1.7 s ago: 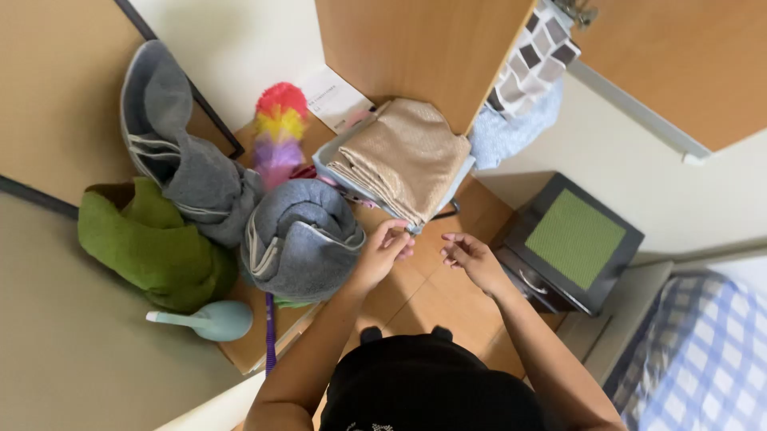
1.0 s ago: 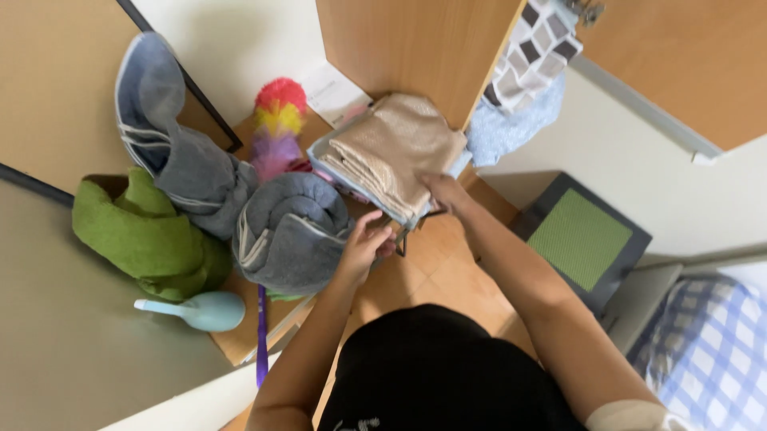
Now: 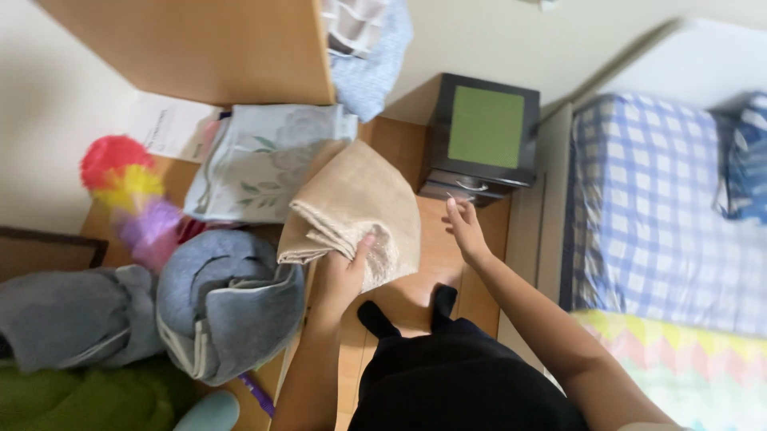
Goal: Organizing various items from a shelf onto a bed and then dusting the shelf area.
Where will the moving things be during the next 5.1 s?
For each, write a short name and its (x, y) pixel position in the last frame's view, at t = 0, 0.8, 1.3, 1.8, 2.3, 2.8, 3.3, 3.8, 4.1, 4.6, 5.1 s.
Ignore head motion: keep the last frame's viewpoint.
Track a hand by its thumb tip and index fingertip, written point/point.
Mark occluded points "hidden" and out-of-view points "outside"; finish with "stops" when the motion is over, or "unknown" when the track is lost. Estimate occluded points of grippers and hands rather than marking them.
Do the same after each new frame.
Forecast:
folded beige satin cloth: (354, 215) (564, 289) (622, 342) outside outside outside outside outside outside outside outside
left hand: (370, 238)/(366, 228) (567, 286)/(553, 280) (638, 331)/(625, 325) (614, 429)/(617, 411) outside outside outside outside outside outside outside
right hand: (452, 201)/(451, 201) (594, 283)/(568, 285) (664, 369)/(630, 358) outside outside outside outside outside outside outside outside

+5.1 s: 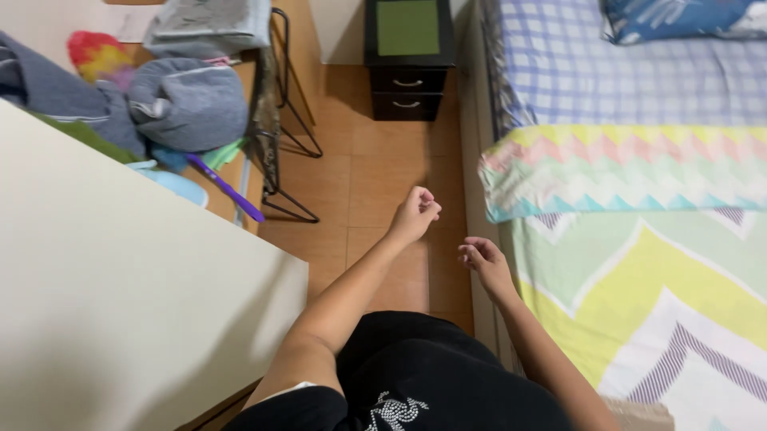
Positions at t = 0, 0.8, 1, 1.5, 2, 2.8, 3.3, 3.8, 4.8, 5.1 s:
folded pale blue floral cloth: (210, 24) (210, 24) (210, 24) (210, 24) (210, 24) (223, 44) (222, 2) outside (494, 262) (515, 334)
left hand: (437, 204)/(430, 198) (343, 84)/(339, 85) (321, 65)/(317, 66) (257, 36)/(259, 44) (221, 10)/(228, 20) (217, 28)/(224, 42) (206, 3)/(208, 6) outside (469, 192)/(469, 173) (510, 265)/(522, 244)
right hand: (470, 247)/(466, 241) (391, 97)/(385, 98) (374, 58)/(368, 63) (307, 30)/(303, 40) outside/(266, 12) outside/(248, 3) outside outside (553, 290)/(536, 280) (559, 393)/(545, 370)

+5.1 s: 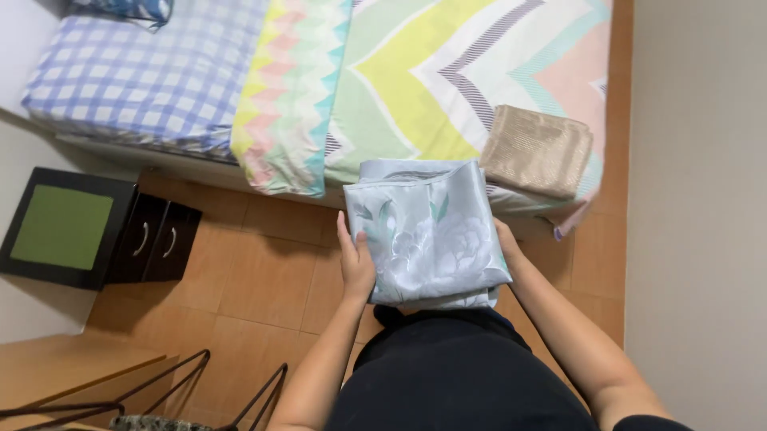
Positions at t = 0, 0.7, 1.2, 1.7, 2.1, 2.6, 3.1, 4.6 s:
folded pale blue floral cloth: (425, 233) (590, 205) (574, 153) (553, 121) (547, 128) (545, 136) stops
left hand: (361, 232)/(342, 212) (534, 191)/(528, 199) (532, 136)/(527, 137) (539, 129)/(538, 109) (537, 149)/(526, 124) (530, 141)/(533, 139) (449, 188)/(444, 185) (63, 350)/(55, 351)
right hand: (478, 215)/(459, 217) (662, 195)/(627, 191) (633, 139)/(606, 146) (577, 139)/(580, 124) (562, 153)/(568, 136) (566, 155)/(561, 138) (482, 214)/(464, 205) (102, 298)/(90, 303)

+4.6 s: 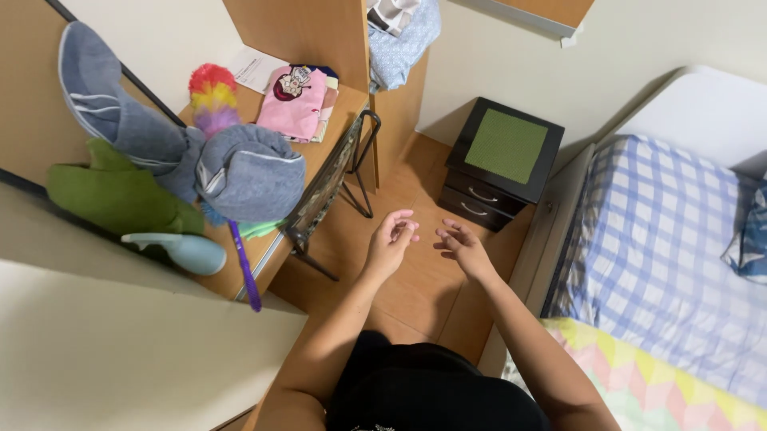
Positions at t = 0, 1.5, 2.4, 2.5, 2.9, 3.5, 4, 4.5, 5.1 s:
folded grey and white square-patterned cloth: (393, 13) outside outside outside (546, 84) outside outside outside outside
left hand: (411, 226)/(412, 215) outside/(397, 17) (468, 27)/(488, 37) (462, 44)/(496, 61) (519, 99)/(541, 136) (575, 370)/(560, 407) outside outside outside
right hand: (446, 238)/(445, 223) (436, 11)/(429, 11) (533, 10)/(532, 14) (546, 31)/(551, 34) (539, 154)/(553, 159) outside outside outside outside

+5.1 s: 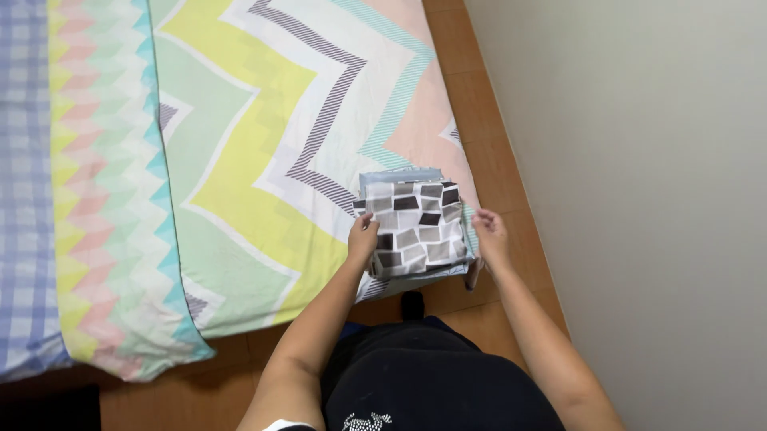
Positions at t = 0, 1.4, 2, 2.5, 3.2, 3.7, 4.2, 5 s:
folded grey and white square-patterned cloth: (415, 225) hidden hidden hidden hidden hidden hidden (388, 225)
left hand: (377, 222)/(371, 214) outside outside outside outside outside outside outside
right hand: (474, 218)/(477, 211) outside outside outside outside outside outside outside

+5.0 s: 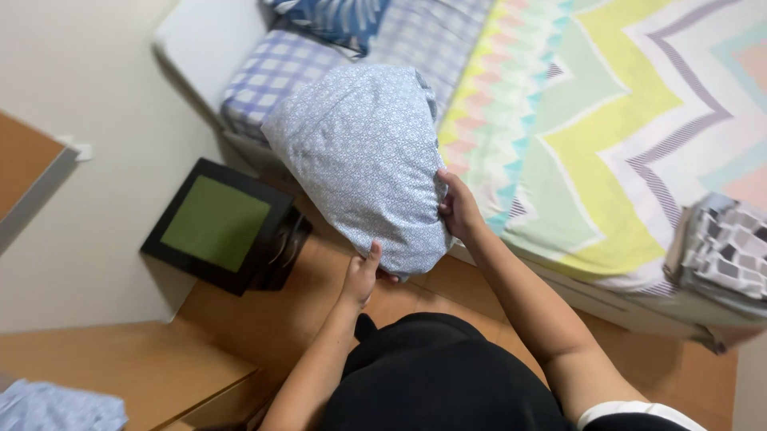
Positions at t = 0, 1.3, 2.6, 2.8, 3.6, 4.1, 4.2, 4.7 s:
folded light blue patterned sheet: (366, 165) (663, 185) (666, 204) (666, 204) hidden hidden hidden hidden
left hand: (374, 245)/(393, 255) (675, 205)/(657, 217) (553, 226)/(539, 218) (472, 240)/(462, 231) (238, 342)/(238, 342) (138, 389)/(123, 405) (119, 405)/(105, 424) (60, 427)/outside
right hand: (444, 174)/(438, 187) (758, 208)/(731, 205) (563, 231)/(549, 229) (495, 253)/(482, 253) (260, 313)/(255, 321) (135, 331)/(132, 336) (113, 350)/(111, 352) (19, 402)/outside

